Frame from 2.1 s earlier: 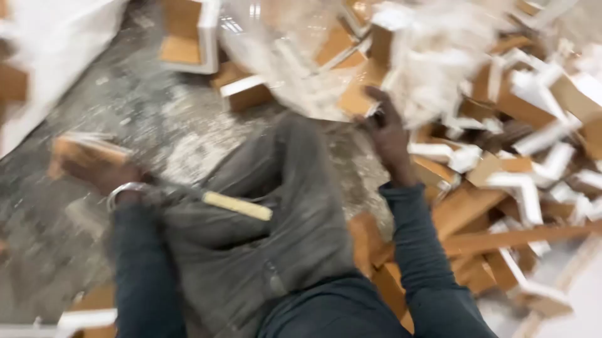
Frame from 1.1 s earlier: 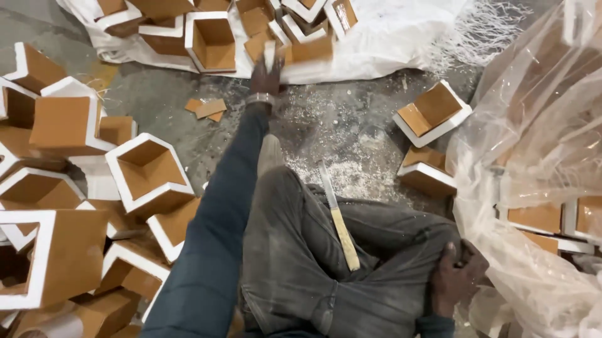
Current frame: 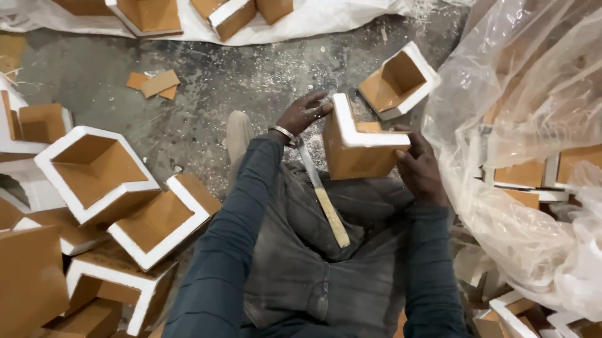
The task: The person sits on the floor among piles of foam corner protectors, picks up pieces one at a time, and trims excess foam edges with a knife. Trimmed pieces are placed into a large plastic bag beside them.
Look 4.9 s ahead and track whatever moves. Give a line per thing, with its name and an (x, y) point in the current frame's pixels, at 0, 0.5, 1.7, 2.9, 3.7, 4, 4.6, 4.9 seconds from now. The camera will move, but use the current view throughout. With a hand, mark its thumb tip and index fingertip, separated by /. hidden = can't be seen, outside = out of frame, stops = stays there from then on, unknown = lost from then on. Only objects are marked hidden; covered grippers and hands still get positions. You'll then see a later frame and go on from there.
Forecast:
knife with pale handle: (322, 192) (322, 192) (362, 180) (360, 180) (366, 165) (360, 149) (355, 160) (352, 161)
foam and cardboard corner protector: (362, 139) (339, 104) (323, 107) (340, 106) (320, 107) stops
left hand: (329, 107)/(326, 94) (335, 126)/(324, 99) (322, 105)/(288, 78) (322, 134)/(327, 114) (331, 128)/(327, 107) (326, 125)/(327, 112) (334, 129)/(331, 97) (333, 129)/(329, 98)
right hand: (391, 153)/(392, 129) (370, 167)/(371, 157) (361, 206)/(365, 198) (357, 201)/(363, 193) (364, 181)/(366, 178) (351, 164)/(366, 150) (346, 177)/(361, 161) (343, 176)/(359, 160)

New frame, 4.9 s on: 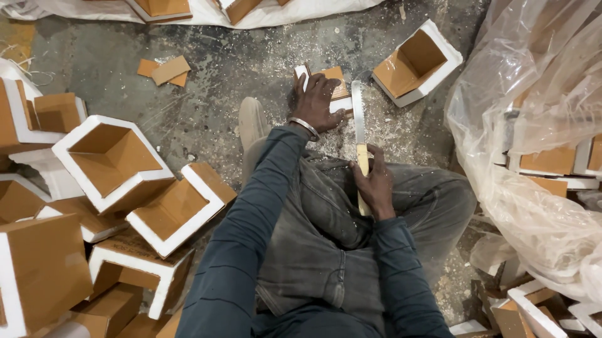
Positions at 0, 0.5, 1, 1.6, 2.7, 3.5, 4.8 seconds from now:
knife with pale handle: (361, 146) (362, 145) (360, 134) (358, 133) (354, 134) (351, 136) (343, 129)
left hand: (341, 113)/(337, 81) (346, 121)/(338, 92) (336, 115)/(338, 98) (340, 116)/(337, 100) (322, 95)/(320, 78) (331, 115)/(327, 104) (326, 116)/(326, 107)
right hand: (352, 162)/(368, 145) (355, 159)/(366, 145) (358, 148)/(367, 132) (356, 149)/(366, 133) (354, 151)/(363, 138) (351, 151)/(359, 137) (348, 150)/(353, 138)

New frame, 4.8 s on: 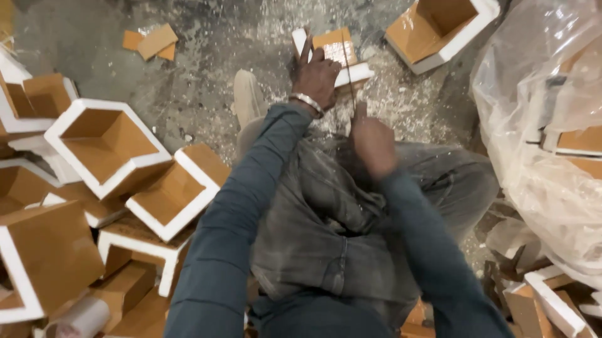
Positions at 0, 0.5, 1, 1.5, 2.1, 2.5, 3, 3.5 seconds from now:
knife with pale handle: (354, 99) (354, 107) (353, 109) (353, 110) (350, 92) (353, 87) (359, 100) (355, 95)
foam and cardboard corner protector: (331, 59) (331, 62) (333, 62) (332, 57) (339, 83) (337, 73) (340, 79) (339, 70)
left hand: (335, 84)/(334, 73) (341, 88)/(334, 75) (341, 95)/(333, 76) (336, 89)/(335, 69) (341, 86)/(333, 61) (372, 58)/(338, 65) (379, 73)/(353, 62) (376, 60)/(344, 53)
right hand: (359, 122)/(365, 108) (353, 126)/(364, 116) (363, 130)/(365, 120) (355, 127)/(363, 122) (350, 97)/(356, 96) (354, 96)/(359, 91) (359, 116)/(363, 115) (357, 110)/(360, 107)

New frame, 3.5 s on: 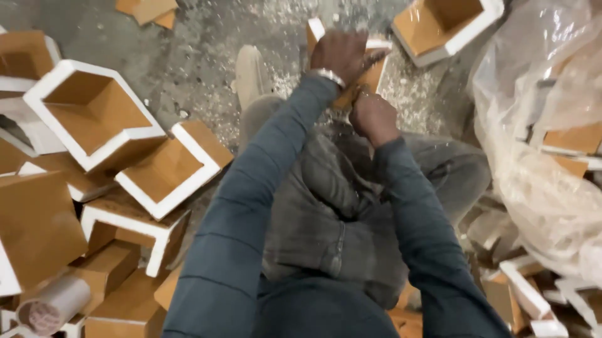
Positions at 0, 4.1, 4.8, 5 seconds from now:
knife with pale handle: (359, 92) (355, 106) (368, 123) (369, 115)
foam and cardboard corner protector: (348, 64) hidden (357, 92) (350, 88)
right hand: (360, 107)/(363, 105) (352, 129)/(354, 131) (368, 135)/(370, 134) (366, 126)/(370, 126)

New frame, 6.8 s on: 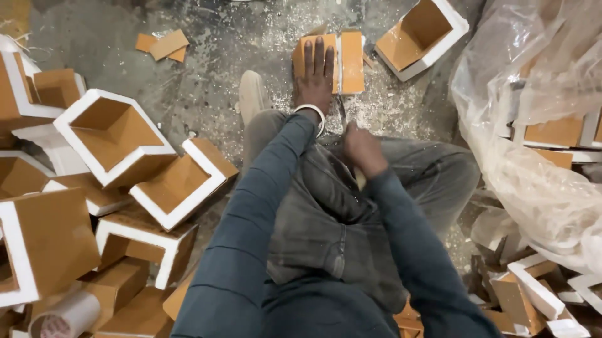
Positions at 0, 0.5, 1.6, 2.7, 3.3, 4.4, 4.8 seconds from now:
knife with pale handle: (344, 122) (339, 156) (346, 146) stops
foam and cardboard corner protector: (325, 62) (309, 50) (315, 51) (342, 31) outside outside outside
foam and cardboard corner protector: (420, 38) (420, 38) (420, 38) (420, 38) (420, 38) (401, 24) (358, 45)
L-shaped foam and cardboard strip: (352, 63) (352, 63) (458, 69) hidden hidden hidden hidden
left hand: (313, 77)/(330, 42) (309, 73)/(318, 37) (311, 77)/(320, 37) (322, 59)/(319, 59) (334, 27)/(283, 1) (328, 32)/(317, 26) (311, 12)/(332, 17)
right hand: (347, 131)/(352, 128) (337, 170)/(345, 157) (450, 106)/(479, 86) (436, 102)/(441, 88) (360, 22)/(362, 12) (426, 29)/(437, 20) (378, 45)/(373, 29)

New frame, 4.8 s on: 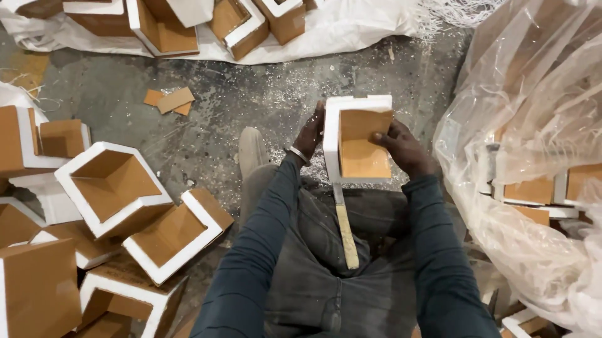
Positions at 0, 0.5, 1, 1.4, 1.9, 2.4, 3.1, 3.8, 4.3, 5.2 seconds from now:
knife with pale handle: (341, 210) (341, 210) (341, 210) (341, 207) (361, 204) (368, 168) (375, 162) (355, 162) (353, 159) (352, 156)
foam and cardboard corner protector: (358, 137) (381, 114) (357, 121) (343, 115) (319, 116) (332, 126) stops
left hand: (317, 106)/(334, 105) (336, 119)/(327, 90) (348, 141)/(343, 112) (341, 129)/(331, 112) (327, 131)/(321, 115) (334, 142)/(336, 128) (333, 140)/(337, 128) (332, 143)/(336, 131) (329, 140)/(337, 131) (330, 137)/(337, 130)
right hand: (375, 135)/(370, 120) (392, 132)/(401, 128) (383, 149)/(379, 146) (341, 240)/(348, 217) (361, 231)/(363, 221) (369, 181)/(360, 175) (361, 172)/(361, 169) (352, 176)/(358, 165) (352, 174)/(357, 162) (350, 168)/(358, 158)

